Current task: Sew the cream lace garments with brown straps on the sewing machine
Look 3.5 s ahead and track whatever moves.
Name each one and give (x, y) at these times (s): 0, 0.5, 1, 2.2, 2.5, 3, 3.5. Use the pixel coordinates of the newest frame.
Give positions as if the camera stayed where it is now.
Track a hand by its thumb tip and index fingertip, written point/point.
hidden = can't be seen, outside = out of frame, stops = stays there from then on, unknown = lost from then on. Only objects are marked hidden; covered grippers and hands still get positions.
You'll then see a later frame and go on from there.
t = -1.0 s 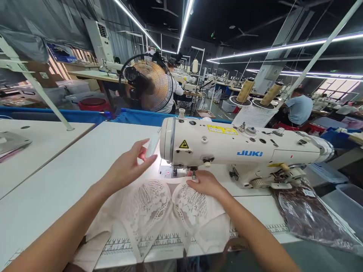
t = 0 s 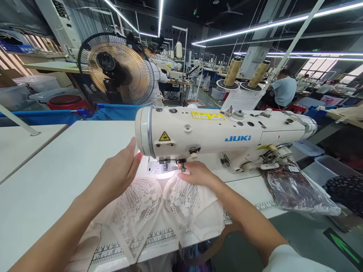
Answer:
cream lace bra with brown straps: (163, 202) (163, 202) (158, 200) (161, 187) (161, 183) (160, 169) (161, 170)
left hand: (140, 153)/(140, 149) (145, 203)/(145, 179) (148, 181)/(148, 186) (157, 168)/(159, 170) (150, 186)/(163, 178) (143, 174)/(161, 169) (156, 180)/(165, 172)
right hand: (180, 175)/(179, 172) (179, 175)/(179, 171) (178, 174)/(174, 172) (179, 166)/(184, 171) (188, 165)/(188, 167) (175, 176)/(173, 178) (182, 173)/(172, 171)

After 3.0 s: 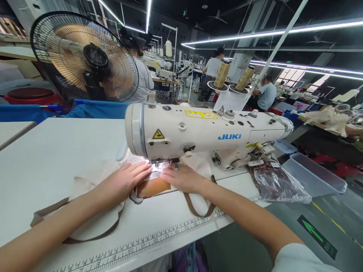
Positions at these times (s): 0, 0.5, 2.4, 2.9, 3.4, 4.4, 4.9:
cream lace bra with brown straps: (150, 171) (151, 172) hidden hidden (158, 170) (145, 173) (146, 171)
small brown ribbon bow: hidden hidden hidden hidden (257, 173) (155, 186) (153, 182)
left hand: (132, 177)/(151, 171) (146, 182)/(155, 173) unknown
right hand: (167, 177)/(165, 180) (174, 173)/(163, 172) (268, 178)/(260, 175) (268, 167)/(262, 165) (257, 177)/(254, 177) (160, 185)/(165, 185) (157, 182)/(159, 183)

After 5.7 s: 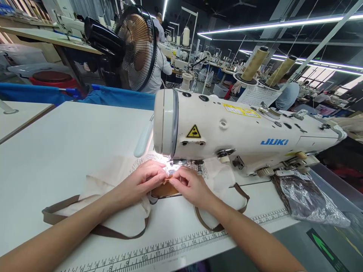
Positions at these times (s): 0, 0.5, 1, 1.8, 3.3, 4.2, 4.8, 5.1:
small brown ribbon bow: (168, 178) (169, 178) (168, 180) (168, 180) (171, 166) stops
left hand: (167, 174)/(161, 187) (167, 177)/(161, 189) (165, 179)/(160, 189) (166, 177)/(157, 188) (161, 179)/(172, 172) stops
right hand: (170, 179)/(177, 185) (170, 183)/(175, 186) (170, 184)/(174, 186) (173, 183)/(171, 179) (182, 165)/(181, 174) (179, 168)/(174, 168) (178, 168)/(176, 166) (177, 167)/(176, 164)

